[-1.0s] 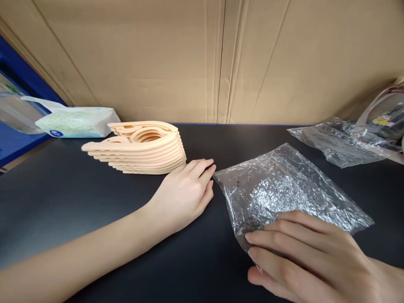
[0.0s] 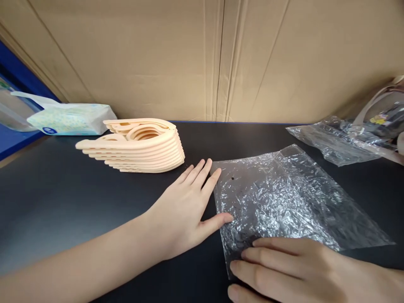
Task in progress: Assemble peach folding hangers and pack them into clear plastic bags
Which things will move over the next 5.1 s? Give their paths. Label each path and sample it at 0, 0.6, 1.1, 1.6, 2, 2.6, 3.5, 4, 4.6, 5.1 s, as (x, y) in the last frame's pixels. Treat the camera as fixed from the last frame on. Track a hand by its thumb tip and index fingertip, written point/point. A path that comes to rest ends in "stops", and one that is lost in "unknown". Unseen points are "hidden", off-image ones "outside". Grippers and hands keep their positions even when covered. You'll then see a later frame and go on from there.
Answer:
clear plastic bag: (284, 202) (265, 202) (269, 210) (264, 210) (259, 205) (248, 204) stops
peach folding hanger: (130, 132) (130, 132) (130, 132) (130, 132) (130, 132) (132, 132) (239, 212) (243, 207) (241, 204) (238, 202)
left hand: (232, 214)/(219, 170) (224, 233)/(212, 173) (218, 248)/(210, 169) (208, 262)/(206, 167) (212, 279)/(224, 166) (144, 152)/(140, 101) (246, 259)/(228, 169) (226, 251)/(226, 160) (223, 225)/(230, 170) (218, 215)/(229, 172)
right hand: (253, 285)/(241, 284) (288, 183)/(283, 179) (256, 225)/(230, 182) (277, 224)/(247, 179) (301, 212)/(266, 170) (286, 186)/(274, 178) (271, 219)/(269, 228) (285, 221)/(275, 224) (276, 221)/(274, 228) (273, 216)/(263, 221)

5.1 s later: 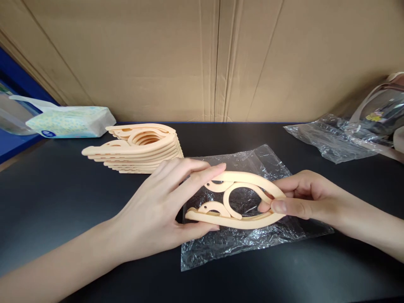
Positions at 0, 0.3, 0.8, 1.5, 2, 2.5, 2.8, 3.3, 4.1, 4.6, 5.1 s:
clear plastic bag: (246, 202) (246, 202) (246, 202) (251, 209) (258, 211) (262, 212) (259, 212) (259, 210) (256, 210) stops
peach folding hanger: (236, 200) (235, 197) (266, 190) (281, 174) (264, 179) (240, 178) (233, 180) (225, 179) stops
left hand: (216, 213)/(226, 170) (219, 213)/(225, 169) (228, 228)/(225, 164) (215, 214)/(217, 172) (203, 200)/(211, 165) (206, 205)/(215, 170) (207, 205)/(216, 169) (209, 203)/(225, 174) (206, 208)/(224, 202) (206, 210)/(222, 181) (180, 172)/(191, 139)
right hand: (270, 213)/(261, 219) (263, 233)/(254, 162) (272, 205)/(257, 162) (288, 189)/(270, 149) (282, 194)/(263, 152) (260, 188)/(253, 151) (256, 185)/(252, 154) (256, 185)/(250, 156) (255, 184)/(248, 159) (255, 184)/(246, 160) (267, 170)/(260, 148)

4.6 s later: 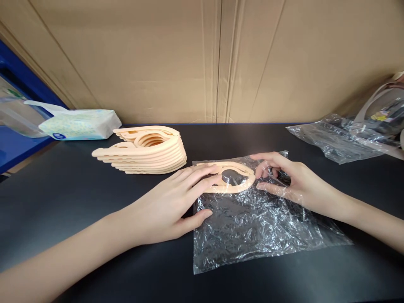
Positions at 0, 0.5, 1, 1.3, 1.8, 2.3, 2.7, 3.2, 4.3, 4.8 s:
peach folding hanger: (140, 141) (140, 141) (143, 142) (145, 141) (225, 211) (244, 194) (245, 191) (248, 193) (246, 197) (246, 197)
left hand: (209, 209)/(224, 181) (184, 173)/(194, 141) (163, 162)/(153, 127) (165, 162)/(152, 128) (242, 239)/(225, 176) (230, 229)/(220, 160) (217, 207)/(218, 162) (218, 210)/(225, 168) (218, 213)/(221, 165) (220, 217)/(221, 164)
right hand: (257, 184)/(249, 161) (269, 170)/(262, 149) (271, 168)/(265, 147) (272, 166)/(265, 145) (267, 222)/(262, 212) (267, 198)/(270, 202) (268, 193)/(271, 198) (268, 198)/(284, 202) (272, 198)/(278, 204) (273, 200)/(277, 204)

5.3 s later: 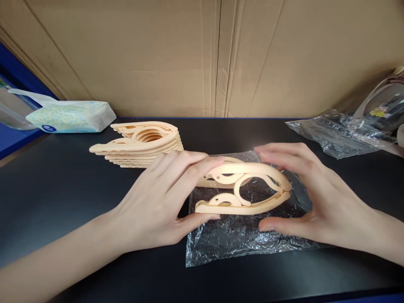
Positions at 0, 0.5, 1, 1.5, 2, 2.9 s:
peach folding hanger: (243, 189) (251, 187) (323, 157) (291, 199) (272, 197) (230, 206)
left hand: (218, 207)/(222, 160) (227, 219)/(223, 156) (201, 213)/(217, 179) (205, 221)/(221, 187) (198, 233)/(215, 172) (201, 237)/(209, 170)
right hand: (258, 216)/(256, 162) (258, 205)/(251, 171) (325, 164)/(309, 133) (308, 210)/(274, 171) (293, 213)/(266, 150) (264, 211)/(242, 159)

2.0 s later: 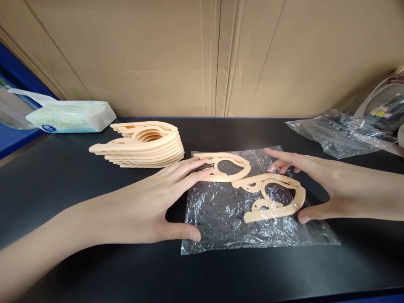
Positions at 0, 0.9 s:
peach folding hanger: (271, 197) (229, 206)
right hand: (293, 213)/(266, 150) (263, 211)/(242, 159)

